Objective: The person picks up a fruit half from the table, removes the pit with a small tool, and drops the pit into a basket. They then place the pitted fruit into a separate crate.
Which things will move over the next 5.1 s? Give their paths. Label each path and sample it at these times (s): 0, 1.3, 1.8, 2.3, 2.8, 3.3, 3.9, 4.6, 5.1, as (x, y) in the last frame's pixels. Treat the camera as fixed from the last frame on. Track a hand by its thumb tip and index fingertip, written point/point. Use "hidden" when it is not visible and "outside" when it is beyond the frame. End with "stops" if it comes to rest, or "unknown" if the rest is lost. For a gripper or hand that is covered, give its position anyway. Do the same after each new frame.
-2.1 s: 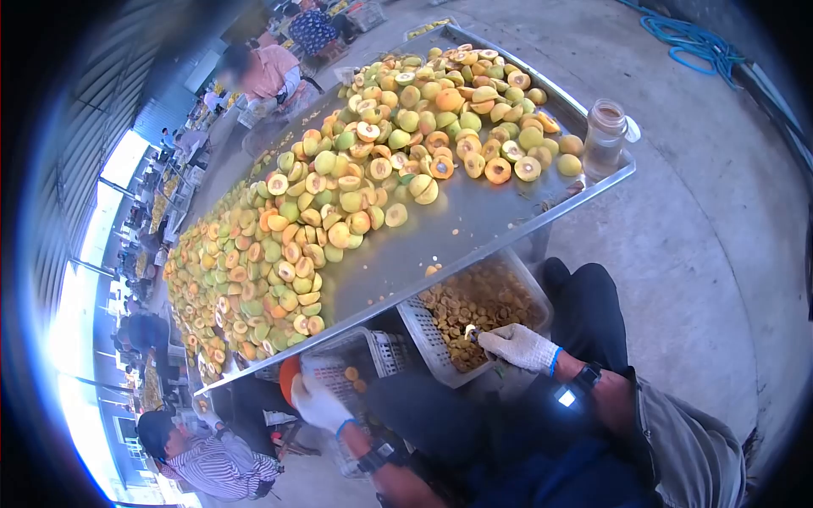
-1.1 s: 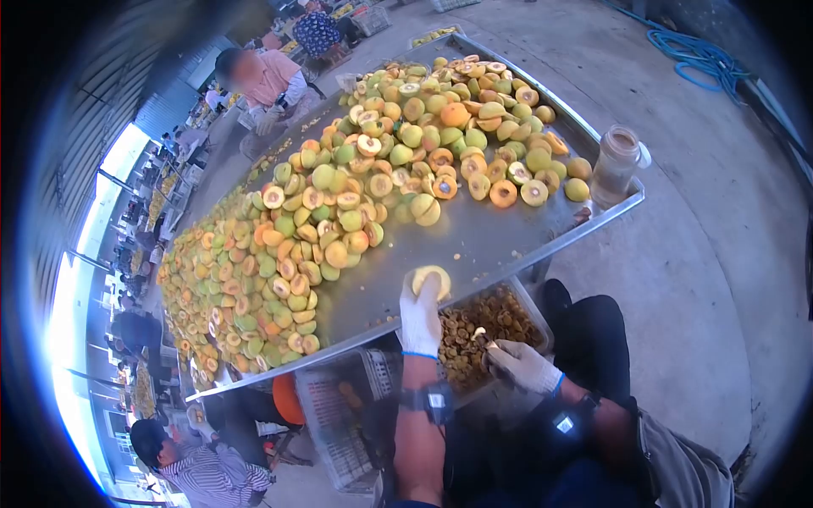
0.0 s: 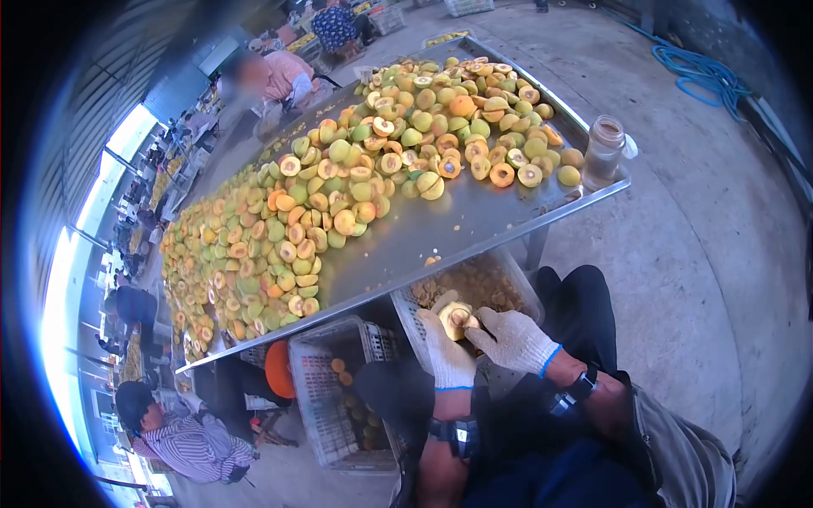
small metal pitting tool: (467, 321) (463, 328) (464, 333) (467, 337) (464, 349) (474, 331) (485, 311) (489, 293) (480, 315)
yellow-green peach half: (455, 319) (449, 323) (450, 324) (456, 325) (460, 337) (398, 333) hidden hidden hidden
yellow peach half: (427, 182) (427, 182) (427, 182) (427, 182) (427, 182) (427, 182) (427, 182) (442, 272) (462, 311)
left hand: (419, 311)/(449, 296) (418, 314)/(449, 307) (422, 308)/(452, 307) (424, 306)/(461, 310) (416, 307)/(464, 326) (364, 319)/(394, 319) (407, 195)/(406, 210) (430, 261)/(439, 254) (434, 305)/(451, 289)
right hand: (470, 329)/(485, 327) (465, 337)/(469, 320) (464, 339)/(467, 329) (469, 343)/(471, 352) (466, 353)/(482, 376) (479, 337)/(488, 358) (490, 314)/(497, 340) (491, 303)/(489, 317) (481, 328)/(483, 324)

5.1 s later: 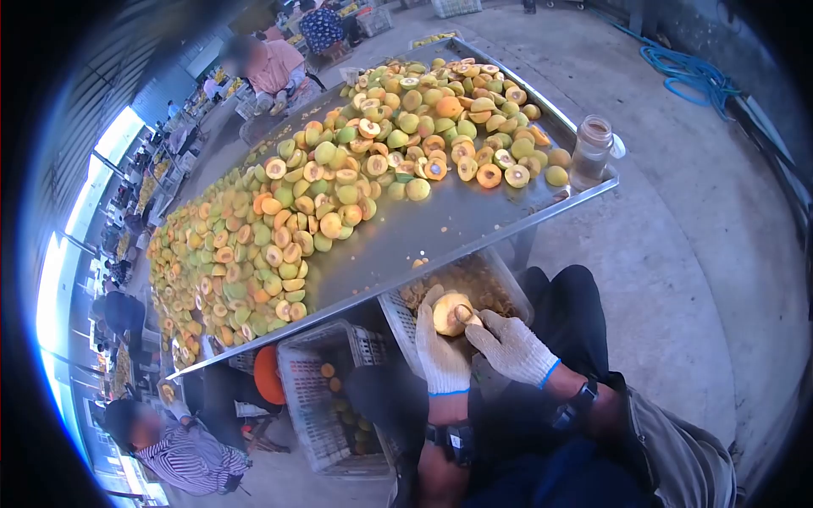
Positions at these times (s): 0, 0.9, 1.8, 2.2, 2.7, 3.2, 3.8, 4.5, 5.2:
small metal pitting tool: (470, 317) (466, 336) (471, 340) (473, 344) (469, 332) (467, 323) (474, 271) hidden hidden
yellow peach half: (451, 314) (453, 327) (458, 327) (468, 333) (467, 337) (422, 319) hidden hidden hidden
left hand: (423, 308)/(440, 292) (424, 310)/(445, 306) (419, 312)/(453, 305) (434, 307)/(469, 317) (450, 307)/(485, 327) (385, 307)/(415, 298) (277, 355)/(274, 353) (318, 209)/(300, 230) (370, 215)/(347, 207)
right hand: (472, 331)/(473, 326) (467, 343)/(468, 342) (470, 351)/(469, 353) (476, 348)/(485, 377) (474, 352)/(489, 372) (472, 329)/(478, 351) (471, 283)/(478, 297) (478, 134)/(485, 130) (417, 175)/(413, 159)

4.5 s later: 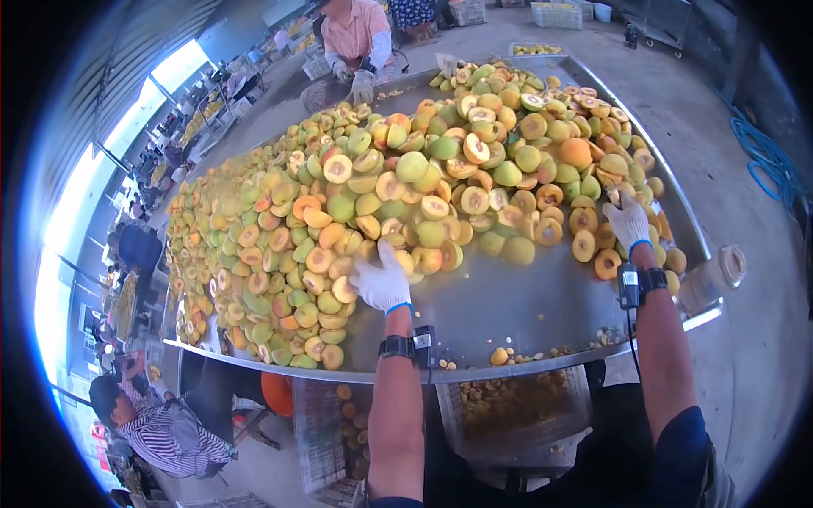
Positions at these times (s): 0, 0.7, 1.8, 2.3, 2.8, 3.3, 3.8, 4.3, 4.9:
small metal pitting tool: hidden hidden (648, 446) (596, 469) (559, 439) (555, 444) (530, 459) (523, 459) (524, 471)
yellow-green peach half: hidden hidden (646, 418) (565, 467) (518, 439) (529, 448) (511, 449) (513, 451) (516, 464)
left hand: (386, 241)/(356, 256) (456, 273)/(427, 251) outside (451, 461)/(459, 437) (479, 444)/(503, 414) (496, 440)/(518, 418) (487, 444)/(511, 424) (480, 442)/(510, 428) (483, 450)/(519, 445)
right hand: (607, 205)/(613, 199) (520, 228)/(518, 204) (658, 432)/(658, 409) (576, 477)/(577, 448) (528, 458)/(525, 431) (544, 459)/(549, 439) (527, 476)/(542, 462) (523, 469)/(531, 450) (523, 482)/(533, 462)

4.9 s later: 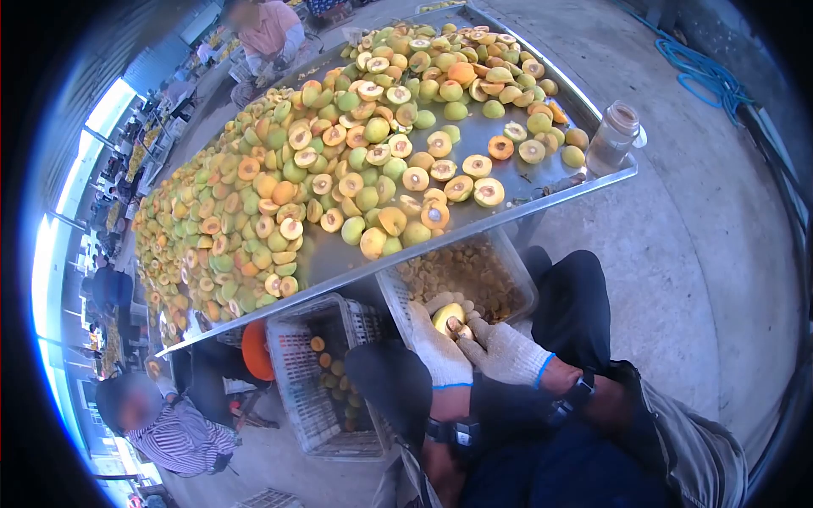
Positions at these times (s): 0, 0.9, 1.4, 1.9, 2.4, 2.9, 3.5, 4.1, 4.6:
small metal pitting tool: (461, 329) (462, 337) (469, 314) (478, 294) (484, 295) (467, 305) (469, 301) (467, 307) (464, 314)
yellow-green peach half: (448, 319) (455, 323) (431, 304) hidden hidden hidden hidden hidden hidden
large yellow-orange peach half: (373, 243) (373, 243) (373, 243) (373, 243) (358, 237) (426, 292) (447, 299) stops
left hand: (410, 306)/(446, 300) (412, 296)/(461, 316) (385, 290)/(428, 283) (325, 260)/(318, 256) (354, 230)/(355, 224) (409, 288)/(425, 266) (416, 297)/(434, 270) (428, 289)/(434, 272) (428, 287)/(442, 276)
right hand: (460, 336)/(471, 323) (459, 346)/(468, 365) (477, 314)/(482, 340) (479, 302)/(484, 325) (485, 308)/(491, 324) (469, 323)/(473, 319) (470, 314)/(472, 302) (468, 317)/(467, 300) (466, 326)/(466, 316)

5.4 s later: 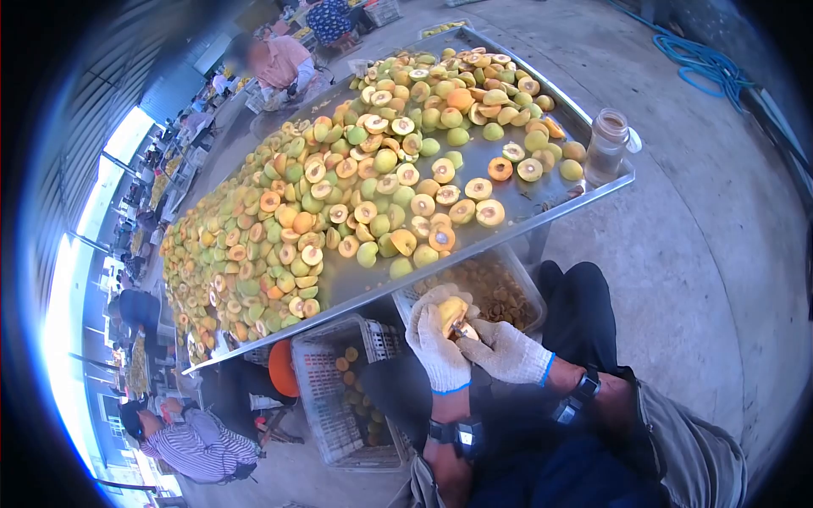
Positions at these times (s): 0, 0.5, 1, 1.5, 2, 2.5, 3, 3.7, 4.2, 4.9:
small metal pitting tool: (464, 330) (464, 335) (468, 339) (473, 344) (476, 347) (481, 352) (480, 337) (489, 313) (505, 302) (510, 303)
large yellow-orange peach half: (452, 315) (454, 316) (464, 323) (472, 328) (472, 328) (476, 335) (458, 324) hidden hidden hidden
left hand: (425, 307)/(446, 294) (424, 299)/(453, 294) (439, 309)/(468, 308) (457, 309)/(483, 315) (436, 312)/(467, 316) (445, 314)/(482, 320) (419, 315)/(455, 302) (311, 380)/(304, 376) (445, 235)/(422, 229) (448, 228)/(434, 227)
right hand: (462, 341)/(460, 342) (459, 346)/(461, 349) (466, 349)/(463, 364) (473, 352)/(492, 369) (476, 356)/(488, 371) (482, 363)/(498, 377) (488, 338)/(497, 362) (489, 322)/(494, 343) (507, 308)/(508, 327) (508, 306)/(508, 327)

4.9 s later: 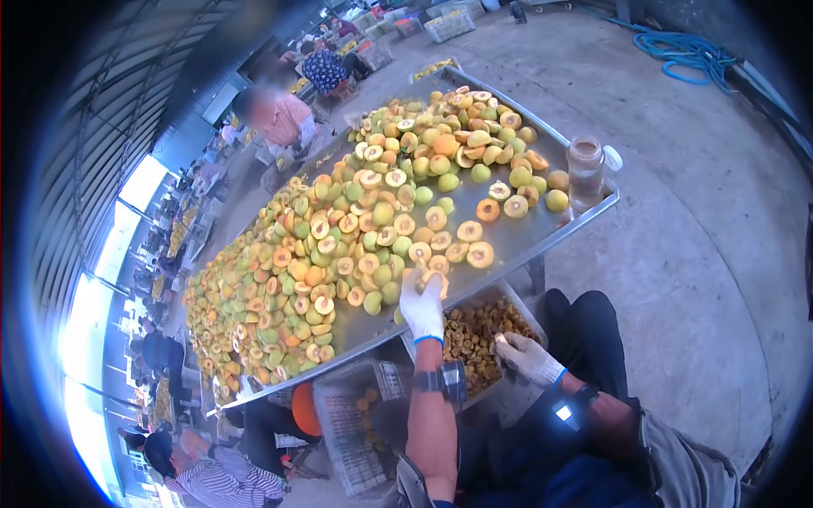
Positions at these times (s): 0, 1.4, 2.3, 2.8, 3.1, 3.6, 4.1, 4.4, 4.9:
small metal pitting tool: (499, 339) (473, 359) (471, 371) (468, 379) (469, 377) (469, 379) (471, 385) (473, 393) (479, 390)
orange peach half with bluish pit: (434, 284) (463, 356) (462, 365) (455, 375) (457, 372) (456, 373) (461, 380) (466, 386) (475, 381)
left hand: (436, 275)/(425, 275) (436, 350)/(455, 338) (434, 348)/(458, 346) (432, 358)/(457, 357) (429, 354)/(457, 355) (427, 354)/(458, 355) (434, 354)/(473, 368) (451, 354)/(479, 379) (462, 349)/(487, 375)
right hand: (497, 343)/(500, 361) (471, 369)/(489, 354) (473, 381)/(482, 373) (465, 385)/(474, 383) (469, 386)/(478, 386) (465, 388)/(473, 389) (471, 385)/(489, 413) (476, 389)/(497, 412) (480, 390)/(501, 408)

